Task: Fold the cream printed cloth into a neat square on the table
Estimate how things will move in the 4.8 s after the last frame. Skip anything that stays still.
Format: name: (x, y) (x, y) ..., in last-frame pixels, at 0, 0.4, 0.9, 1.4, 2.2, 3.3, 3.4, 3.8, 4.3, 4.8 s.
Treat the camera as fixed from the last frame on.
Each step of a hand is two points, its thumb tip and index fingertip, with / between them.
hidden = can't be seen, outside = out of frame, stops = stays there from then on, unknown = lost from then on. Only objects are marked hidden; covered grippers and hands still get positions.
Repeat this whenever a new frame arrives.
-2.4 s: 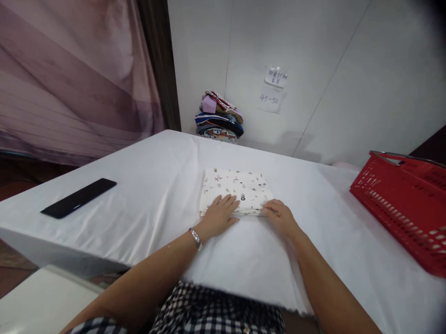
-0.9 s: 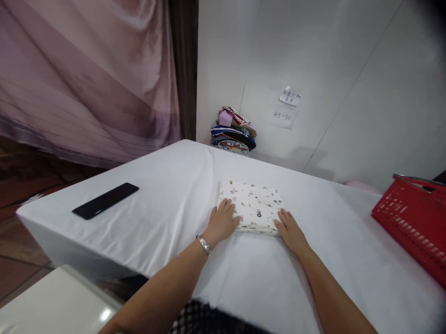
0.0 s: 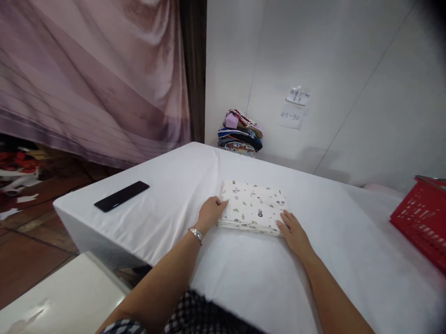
left hand: (226, 202)/(220, 208) (226, 207)/(218, 211) (228, 213)/(220, 216) (225, 213)/(220, 217) (223, 215)/(217, 215) (220, 218)/(217, 225) (218, 214)/(217, 219) (229, 191)/(224, 194) (226, 187)/(224, 184) (232, 191)/(232, 185)
right hand: (279, 223)/(279, 214) (279, 223)/(279, 215) (279, 223)/(279, 214) (279, 223)/(279, 214) (282, 223)/(280, 216) (217, 236)/(220, 212) (217, 238)/(220, 213) (217, 238)/(215, 217) (214, 241)/(211, 221) (230, 219)/(228, 203)

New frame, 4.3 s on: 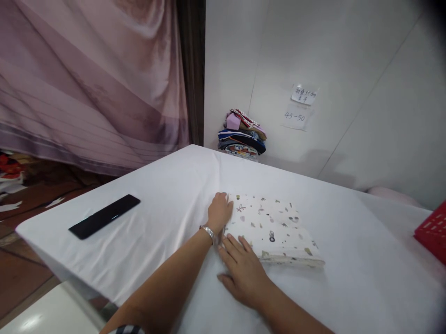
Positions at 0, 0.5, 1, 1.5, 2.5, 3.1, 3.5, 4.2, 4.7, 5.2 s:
cream printed cloth: (268, 227) (267, 227) (256, 229) (255, 227) (263, 230) (282, 234) (282, 232) (288, 233) (286, 230) (285, 230)
left hand: (231, 201)/(229, 197) (238, 205)/(237, 197) (238, 205)/(238, 197) (238, 206)/(237, 197) (238, 204)/(237, 196) (252, 220)/(251, 208) (263, 239)/(268, 228) (274, 270)/(278, 247) (274, 268)/(278, 249) (263, 266)/(275, 253)
right hand: (220, 278)/(215, 248) (241, 251)/(235, 226) (267, 210)/(270, 200) (248, 209)/(251, 198) (292, 223)/(294, 216) (314, 227)/(319, 217) (283, 263)/(279, 237) (272, 277)/(270, 244) (353, 264)/(349, 252) (330, 247)/(329, 252)

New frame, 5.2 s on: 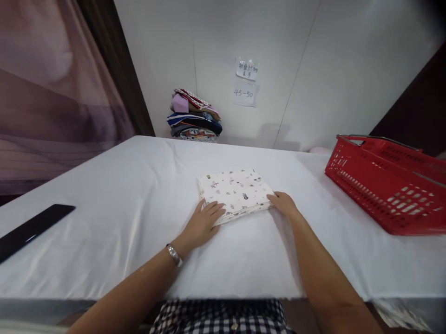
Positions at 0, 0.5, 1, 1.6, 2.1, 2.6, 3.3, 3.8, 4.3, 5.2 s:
cream printed cloth: (235, 193) (236, 197) (236, 196) (238, 196) (237, 197) (234, 198) (238, 199) (237, 197) (251, 192) (250, 194)
left hand: (217, 224)/(226, 212) (219, 225)/(221, 211) (218, 199)/(215, 188) (226, 184)/(219, 175) (226, 184)/(218, 176) (225, 185)/(219, 176) (224, 184)/(219, 175) (226, 183)/(222, 174) (240, 188)/(240, 182) (212, 190)/(217, 186)
right hand: (268, 195)/(269, 199) (262, 202)/(263, 188) (249, 213)/(249, 201) (249, 214)/(249, 201) (234, 185)/(233, 177) (230, 181)/(232, 174) (248, 179)/(251, 174) (252, 177)/(256, 174) (272, 182)/(279, 182) (246, 222)/(242, 212)

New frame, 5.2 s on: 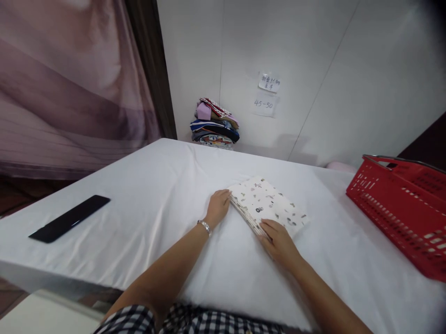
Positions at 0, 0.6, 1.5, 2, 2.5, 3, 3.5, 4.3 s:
left hand: (229, 198)/(233, 194) (231, 200)/(240, 198) (228, 195)/(234, 194) (230, 192)/(228, 191) (227, 191)/(227, 190) (249, 208)/(252, 198) stops
right hand: (261, 235)/(257, 225) (259, 225)/(257, 228) (258, 228)/(253, 227) (257, 229)/(251, 223) (257, 230)/(249, 224) (257, 231)/(248, 223) (260, 210)/(257, 204) (270, 191)/(276, 189)

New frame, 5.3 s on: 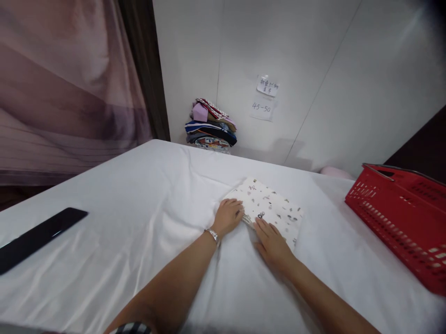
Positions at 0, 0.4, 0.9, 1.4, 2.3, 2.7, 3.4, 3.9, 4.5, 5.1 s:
left hand: (243, 210)/(246, 210) (225, 199)/(225, 197) (227, 200)/(227, 202) (225, 200)/(228, 195) (234, 213)/(242, 203) stops
right hand: (259, 243)/(252, 224) (257, 246)/(252, 227) (257, 245)/(250, 230) (273, 245)/(270, 228) (273, 241)/(271, 224) (285, 239)/(287, 224) (245, 189)/(246, 180) (238, 189)/(239, 182) (257, 191)/(259, 184) (291, 213)/(291, 207)

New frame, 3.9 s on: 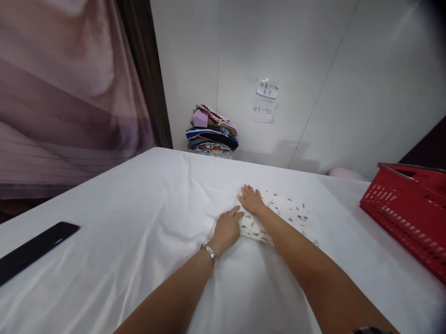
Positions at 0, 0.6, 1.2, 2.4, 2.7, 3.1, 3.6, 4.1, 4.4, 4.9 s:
cream printed cloth: (275, 217) (272, 218) (272, 217) (283, 229) (284, 230) (282, 230) (282, 228) (280, 228) stops
left hand: (235, 224)/(244, 213) (235, 223)/(243, 213) (234, 221)/(243, 213) (242, 243)/(248, 231) (248, 249)/(247, 234) (249, 250)/(248, 235) (250, 250)/(249, 237) (253, 253)/(257, 245) (250, 251)/(253, 243) (246, 254)/(249, 243)
right hand: (239, 196)/(241, 188) (260, 197)/(263, 190) (299, 221)/(299, 214) (335, 243)/(327, 244) (336, 247)/(328, 249) (327, 247)/(324, 245) (334, 252)/(331, 242) (321, 261)/(316, 248) (320, 264)/(316, 251) (321, 264)/(318, 253)

